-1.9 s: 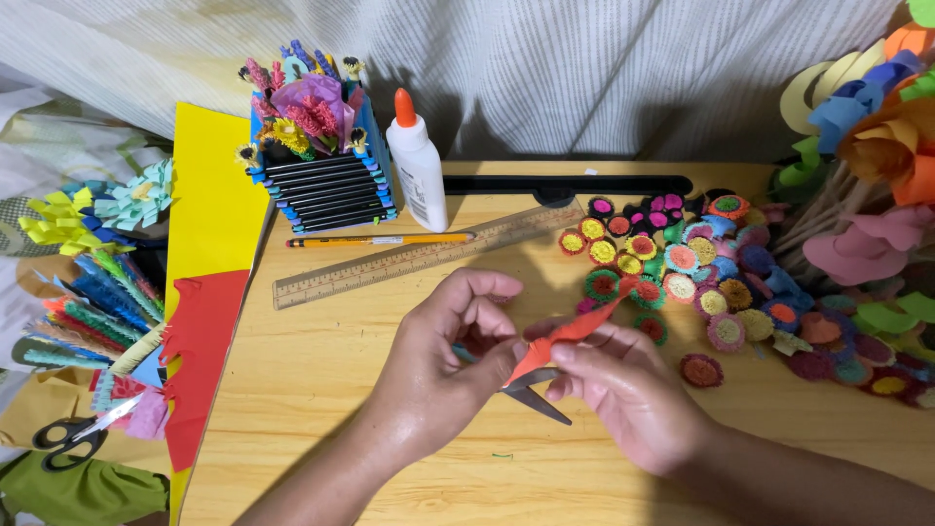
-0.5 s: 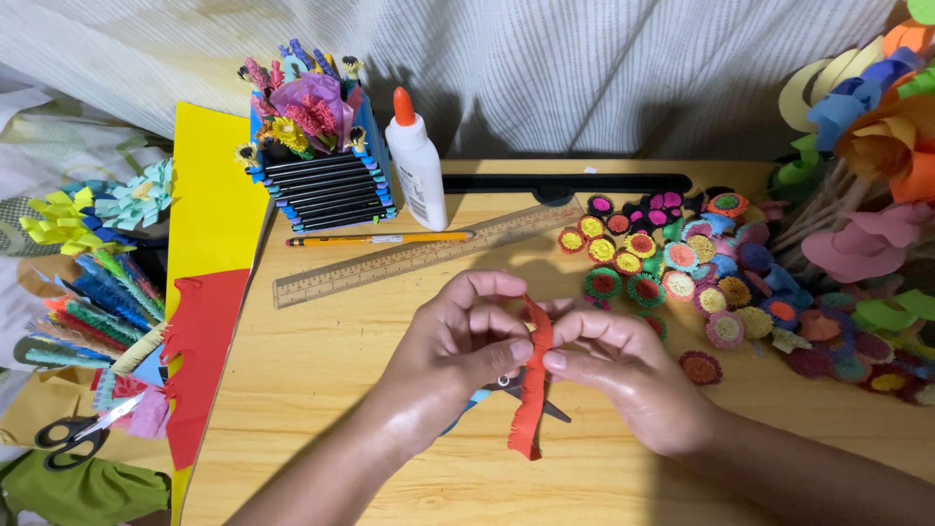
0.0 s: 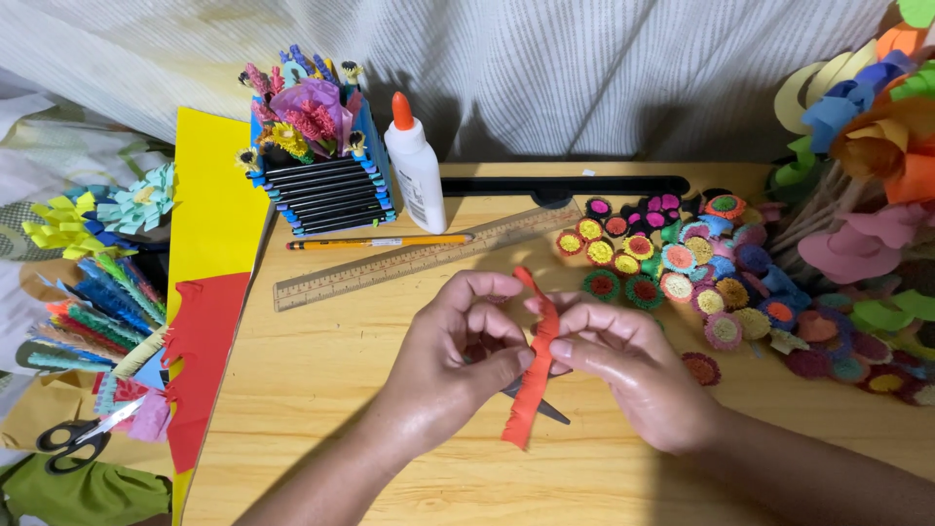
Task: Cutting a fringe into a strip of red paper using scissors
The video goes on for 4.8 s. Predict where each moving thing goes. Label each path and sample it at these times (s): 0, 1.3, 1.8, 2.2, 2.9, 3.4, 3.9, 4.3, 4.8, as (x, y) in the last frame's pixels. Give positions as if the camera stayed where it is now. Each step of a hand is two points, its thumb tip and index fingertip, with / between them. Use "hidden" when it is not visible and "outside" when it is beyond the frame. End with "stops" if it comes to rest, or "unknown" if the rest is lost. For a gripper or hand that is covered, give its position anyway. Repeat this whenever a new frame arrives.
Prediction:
red fringed paper strip: (541, 354) (543, 336) (549, 328) (545, 332) (554, 322) (553, 324) (551, 327) (553, 316) (545, 314)
right hand: (556, 350)/(553, 351) (554, 347)/(550, 348) (551, 355)/(542, 357) (550, 360)/(544, 361) (549, 355)/(538, 346) (545, 364)/(536, 360) (546, 363)/(533, 361) (550, 358)/(532, 338) (547, 358)/(542, 358)

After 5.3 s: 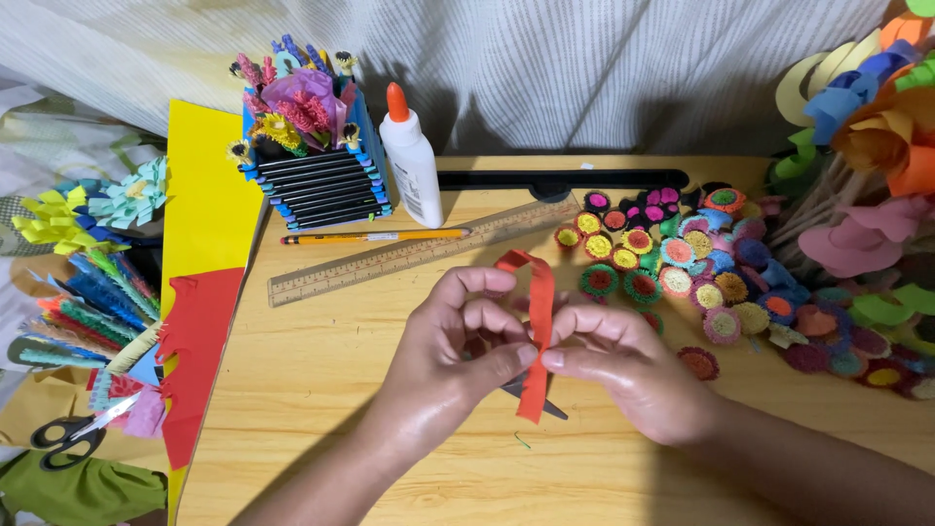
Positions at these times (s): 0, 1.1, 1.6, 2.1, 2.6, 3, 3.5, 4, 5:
red fringed paper strip: (541, 310) (549, 320) (559, 304) (570, 308) (565, 310) (570, 302) (567, 294) (564, 298) (573, 291)
right hand: (543, 357)/(543, 360) (545, 358)/(524, 349) (547, 347)/(527, 317) (551, 354)/(521, 302) (543, 363)/(516, 327) (553, 342)/(523, 303) (547, 352)/(519, 315) (547, 360)/(525, 340) (560, 339)/(521, 295)

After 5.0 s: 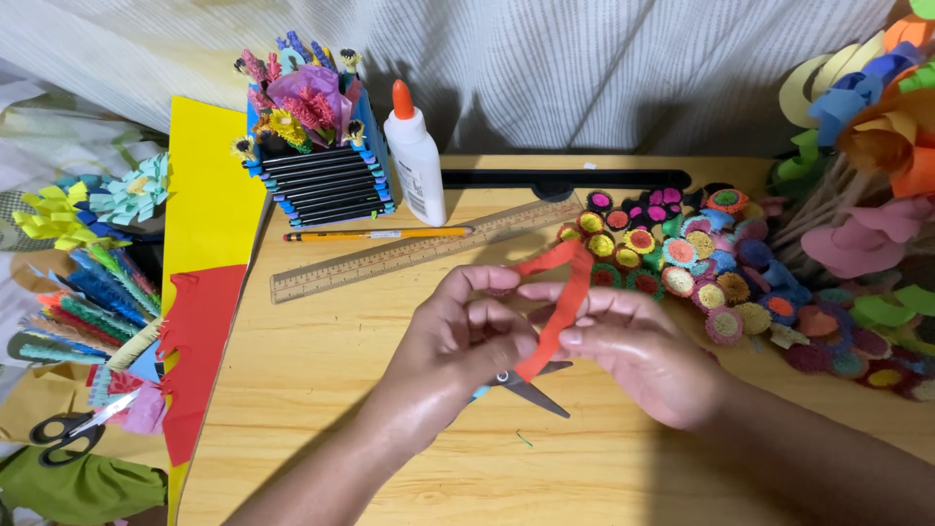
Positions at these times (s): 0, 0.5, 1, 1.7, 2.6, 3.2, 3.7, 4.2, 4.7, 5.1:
red fringed paper strip: (576, 289) (567, 285) (563, 286) (561, 291) (566, 295) (564, 298) (567, 297) (561, 301) stops
left hand: (527, 343)/(515, 287) (542, 354)/(520, 286) (544, 350)/(518, 288) (536, 345)/(521, 294) (538, 346)/(521, 291) (523, 326)/(521, 291) (533, 339)/(530, 299) (536, 346)/(518, 289) (537, 346)/(520, 288) (544, 349)/(526, 290)
right hand: (562, 338)/(524, 294) (551, 352)/(549, 351) (549, 356)/(526, 341) (547, 359)/(518, 341) (547, 356)/(533, 343) (550, 359)/(527, 345) (555, 352)/(520, 327) (546, 368)/(524, 340) (554, 361)/(550, 352) (556, 352)/(551, 347)

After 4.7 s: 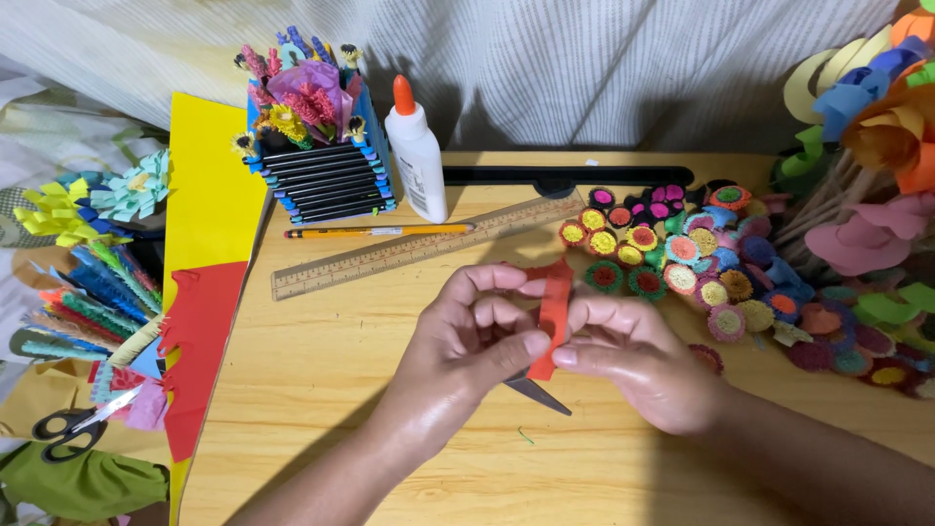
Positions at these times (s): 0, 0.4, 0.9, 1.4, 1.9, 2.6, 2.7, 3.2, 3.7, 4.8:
red fringed paper strip: (555, 298) (558, 298) (558, 295) (555, 303) (559, 320) (555, 319) (548, 320) (549, 315) (551, 318) (551, 327)
left hand: (541, 342)/(524, 284) (547, 345)/(529, 286) (549, 348)/(520, 274) (548, 345)/(515, 266) (536, 337)/(524, 278) (528, 329)/(521, 276) (544, 342)/(521, 274) (544, 341)/(519, 275) (526, 327)/(514, 273) (537, 337)/(518, 274)

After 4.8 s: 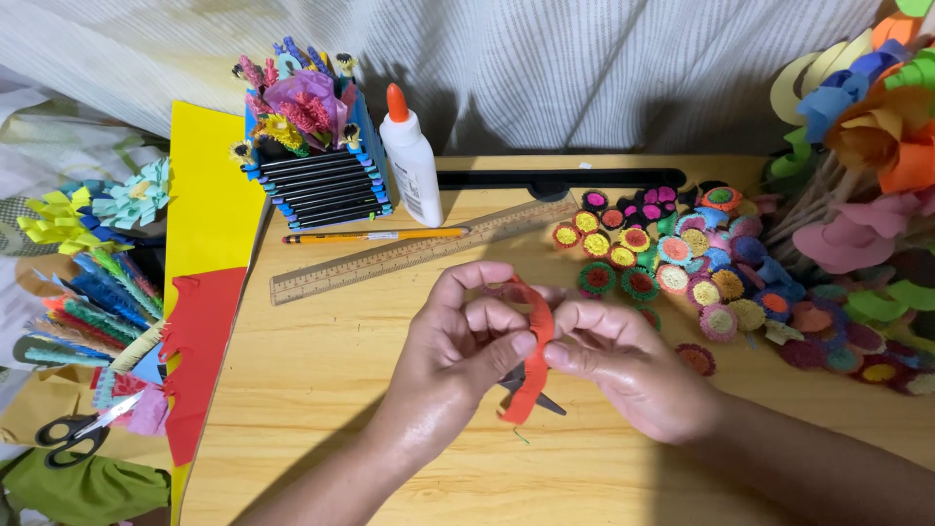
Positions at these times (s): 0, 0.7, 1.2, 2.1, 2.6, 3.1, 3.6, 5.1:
red fringed paper strip: (542, 327) (544, 337) (543, 334) (536, 348) (542, 356) (534, 364) (533, 367) (527, 377)

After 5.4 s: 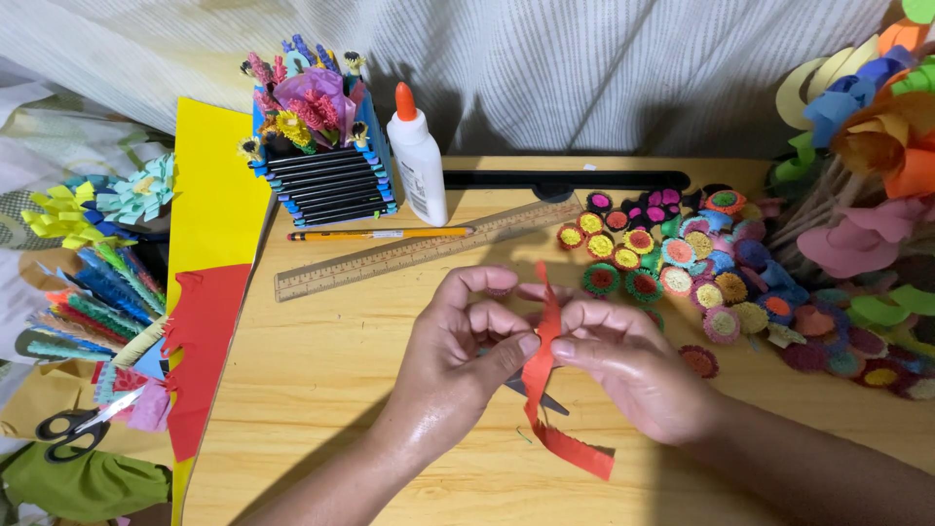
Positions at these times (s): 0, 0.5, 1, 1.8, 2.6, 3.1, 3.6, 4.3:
red fringed paper strip: (535, 378) (533, 382) (529, 391) (538, 397) (545, 399) (538, 404) (542, 409) (548, 419)
left hand: (535, 339)/(514, 284) (526, 334)/(515, 287) (532, 338)/(513, 285) (522, 324)/(514, 284) (531, 335)/(525, 293) (540, 342)/(515, 283) (538, 343)/(516, 286) (530, 333)/(517, 285)
right hand: (554, 347)/(574, 356) (550, 349)/(551, 359) (547, 357)/(539, 355) (547, 348)/(538, 353) (561, 342)/(553, 340) (548, 349)/(555, 355) (552, 350)/(544, 353) (550, 345)/(552, 355)

